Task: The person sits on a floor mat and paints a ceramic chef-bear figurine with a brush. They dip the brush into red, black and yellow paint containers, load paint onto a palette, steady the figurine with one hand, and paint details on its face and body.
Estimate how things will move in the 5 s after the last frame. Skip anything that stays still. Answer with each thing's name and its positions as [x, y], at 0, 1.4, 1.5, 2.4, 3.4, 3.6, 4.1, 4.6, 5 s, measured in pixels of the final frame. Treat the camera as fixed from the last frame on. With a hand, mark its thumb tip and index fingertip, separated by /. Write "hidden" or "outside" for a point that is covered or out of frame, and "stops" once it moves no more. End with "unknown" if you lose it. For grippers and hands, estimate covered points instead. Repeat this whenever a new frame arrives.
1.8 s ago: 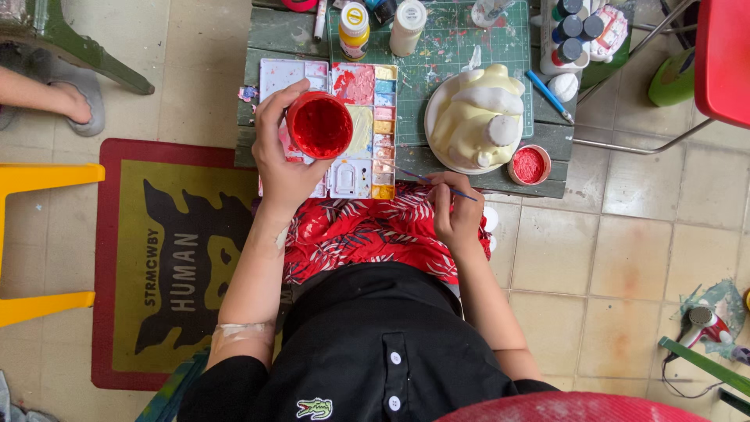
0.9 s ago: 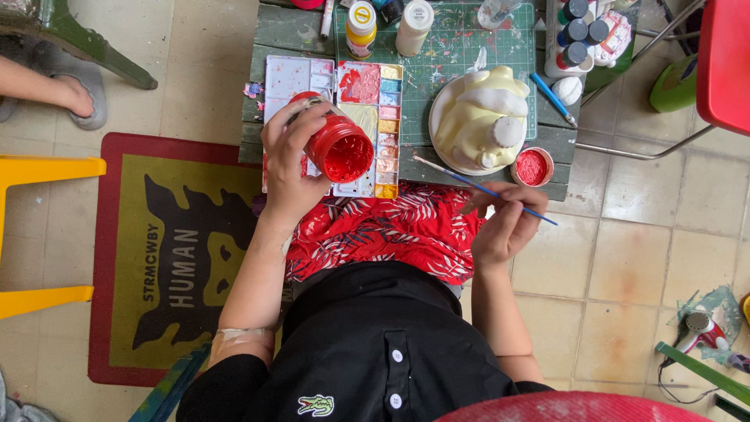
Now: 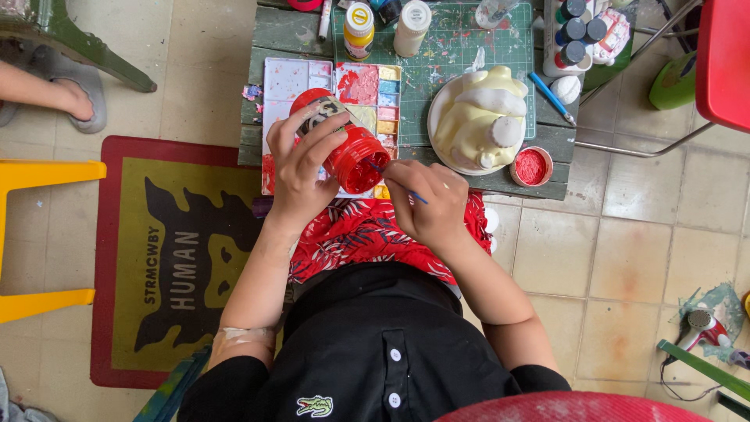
red paint jar: [343, 144] [307, 142] [309, 142] [317, 146] stops
thin blue paintbrush: [404, 189] [450, 182] [442, 182] [442, 183] [436, 181] [428, 182] [434, 179] [439, 178] [424, 184]
left hand: [351, 160]/[343, 133] [319, 154]/[296, 125] [318, 155]/[298, 124] [328, 159]/[308, 129] stops
right hand: [388, 175]/[390, 169] [454, 178]/[449, 174] [444, 180]/[439, 176] [441, 177]/[436, 174] [436, 175]/[431, 173] [432, 177]/[427, 174] [437, 173]/[432, 170] [440, 171]/[436, 169] [423, 180]/[420, 178]

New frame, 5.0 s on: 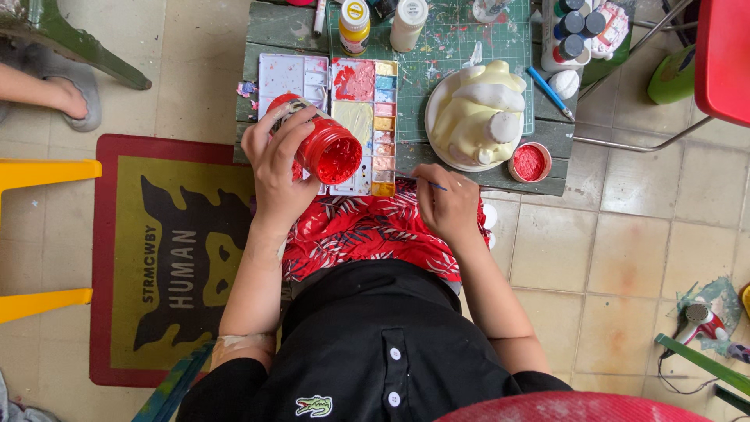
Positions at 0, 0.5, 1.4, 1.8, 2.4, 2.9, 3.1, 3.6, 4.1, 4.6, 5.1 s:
red paint jar: [318, 143] [314, 143] [315, 143] [317, 143] [317, 143] [317, 142] [317, 142] [316, 142] [317, 142] [369, 155] [424, 184]
white jar lid with red paint inside: [530, 162] [530, 162] [530, 162] [530, 162] [530, 162] [530, 162] [530, 162] [530, 162] [530, 162] [519, 163] [468, 213]
thin blue paintbrush: [422, 181] [442, 174] [437, 177] [438, 181] [422, 180] [442, 186] [444, 185] [436, 188] [491, 208] [564, 177] [537, 189]
left hand: [327, 155]/[308, 126] [329, 157]/[305, 127] [328, 155]/[304, 125] [328, 155]/[307, 125] [328, 156]/[309, 125] [326, 155]/[307, 126] [327, 155]/[308, 126] [330, 157]/[308, 124] [330, 159]/[306, 122] [375, 174]/[363, 135] [407, 194]/[435, 170]
right hand: [422, 176]/[418, 175] [446, 168]/[441, 164] [440, 172]/[436, 166] [437, 181]/[433, 170] [430, 181]/[430, 177] [441, 186]/[434, 183] [447, 183]/[435, 186] [437, 192]/[443, 179] [515, 218]/[501, 215] [496, 174]/[547, 164] [442, 225]/[493, 223]

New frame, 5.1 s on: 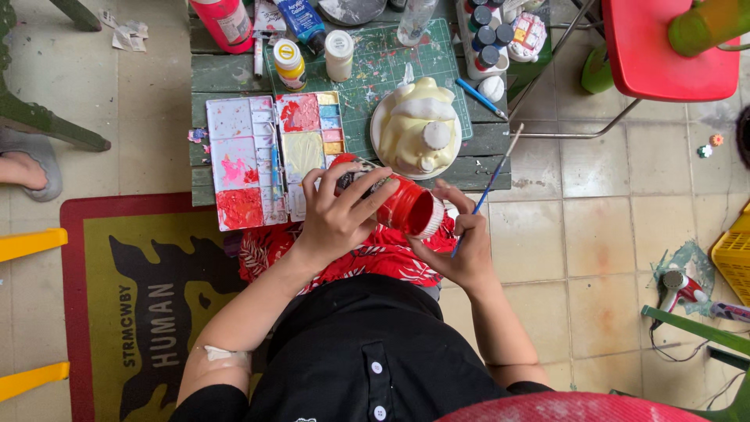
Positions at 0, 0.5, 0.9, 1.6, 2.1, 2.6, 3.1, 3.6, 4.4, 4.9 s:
red paint jar: [384, 197] [365, 198] [358, 191] [297, 170] [264, 153] [193, 49] [208, 78] stops
white jar lid with red paint inside: [431, 218] [404, 214] [403, 195] [338, 170] [305, 154] [194, 25] [189, 30] stops
thin blue paintbrush: [490, 185] [453, 183] [471, 135] [385, 113] [359, 84] [364, 94] [337, 161] [254, 214] [295, 250] [306, 253]
red leaf-patterned cloth: [357, 253] [357, 253] [357, 253] [357, 253] [357, 253] [357, 253] [357, 253] [357, 253] [339, 248] [348, 249]
left hand: [373, 209]/[393, 183] [365, 221]/[388, 180] [368, 214]/[381, 170] [318, 191]/[320, 145] [289, 174]/[290, 127] [244, 47]/outside [244, 85]/[181, 61] [263, 229]/[269, 220] [295, 263]/[297, 257] [306, 263]/[308, 258]
right hand: [411, 233]/[456, 223] [403, 234]/[430, 235] [392, 221]/[426, 174] [334, 203]/[359, 159] [305, 182]/[323, 132] [324, 175]/[318, 141] [314, 223]/[336, 216] [314, 283]/[310, 269] [325, 251]/[327, 232] [334, 247]/[335, 245]

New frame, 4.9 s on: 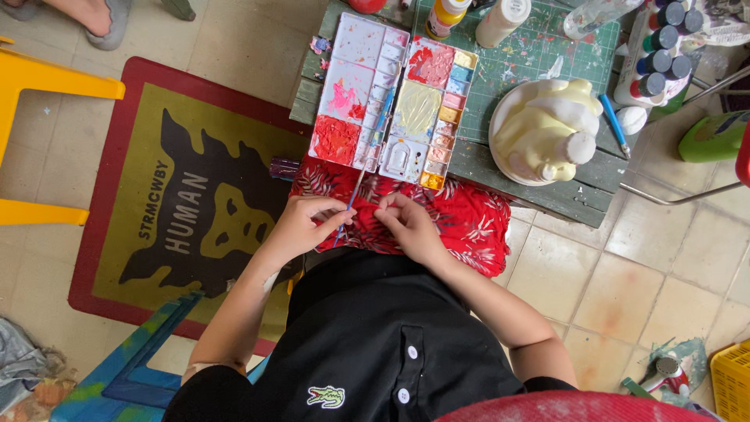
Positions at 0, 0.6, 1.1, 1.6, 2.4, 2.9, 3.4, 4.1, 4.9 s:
thin blue paintbrush: [350, 205] [367, 208] [368, 210] [335, 205] [568, 188] [603, 213] [590, 184] [423, 162] [453, 142]
left hand: [347, 215]/[350, 211] [355, 219]/[352, 215] [354, 222]/[349, 216] [335, 212]/[336, 210] [440, 86]/[440, 76] outside outside [325, 128]/[319, 99] [375, 166]/[372, 135]
right hand: [377, 211]/[377, 209] [387, 206]/[373, 193] [392, 205]/[376, 194] [396, 200]/[382, 188] [558, 180]/[553, 170] [600, 213]/[584, 196] [536, 180]/[563, 200] [412, 134]/[427, 140] [393, 170]/[438, 149]

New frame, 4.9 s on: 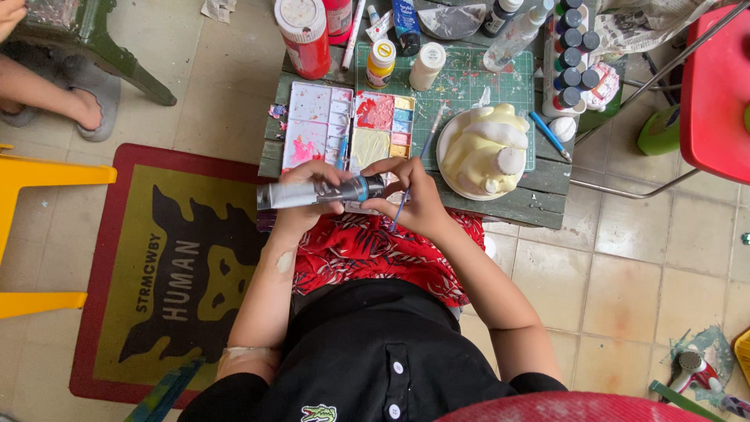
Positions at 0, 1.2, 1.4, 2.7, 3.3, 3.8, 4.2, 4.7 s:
thin blue paintbrush: [415, 171] [391, 210] [417, 161] [441, 242] [417, 236] [442, 202] [458, 202] [453, 209]
grey paint tube: [311, 192] [277, 168] [258, 171] [329, 195] [336, 197] [336, 198] [319, 194] [308, 194]
black tube cap: [375, 185] [341, 179] [362, 173] [356, 194] [362, 194] [362, 195] [345, 189] [334, 185]
left hand: [347, 204]/[340, 176] [250, 149]/[277, 156] [263, 158]/[266, 145] [344, 205]/[336, 185] [354, 206]/[339, 188] [354, 209]/[342, 191] [334, 200]/[326, 185] [323, 195]/[314, 185]
right hand: [366, 205]/[402, 180] [354, 187]/[345, 185] [356, 190]/[397, 177] [422, 226]/[412, 227] [391, 222]/[391, 218] [433, 196]/[417, 197] [454, 198]/[448, 197] [438, 198]/[435, 197]

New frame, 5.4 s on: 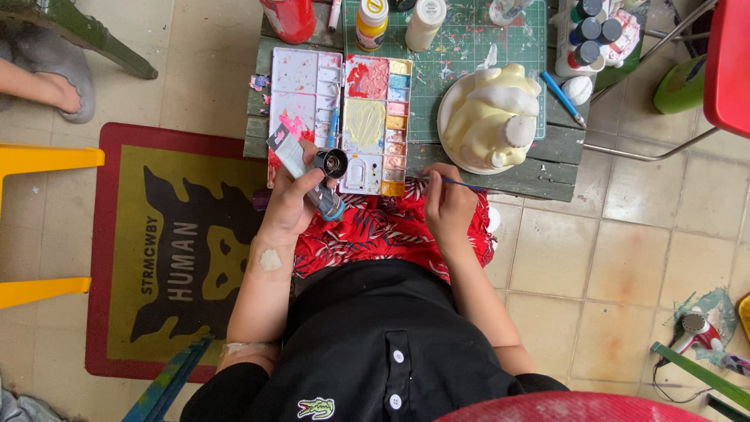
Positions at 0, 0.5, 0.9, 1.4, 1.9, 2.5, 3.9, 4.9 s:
thin blue paintbrush: [449, 181] [446, 176] [444, 173] [447, 173] [437, 175] stops
right hand: [433, 170]/[426, 170] [432, 167]/[425, 168] [428, 165]/[421, 166] [431, 164]/[425, 165] [426, 166]/[421, 166] [423, 165]/[417, 166] stops

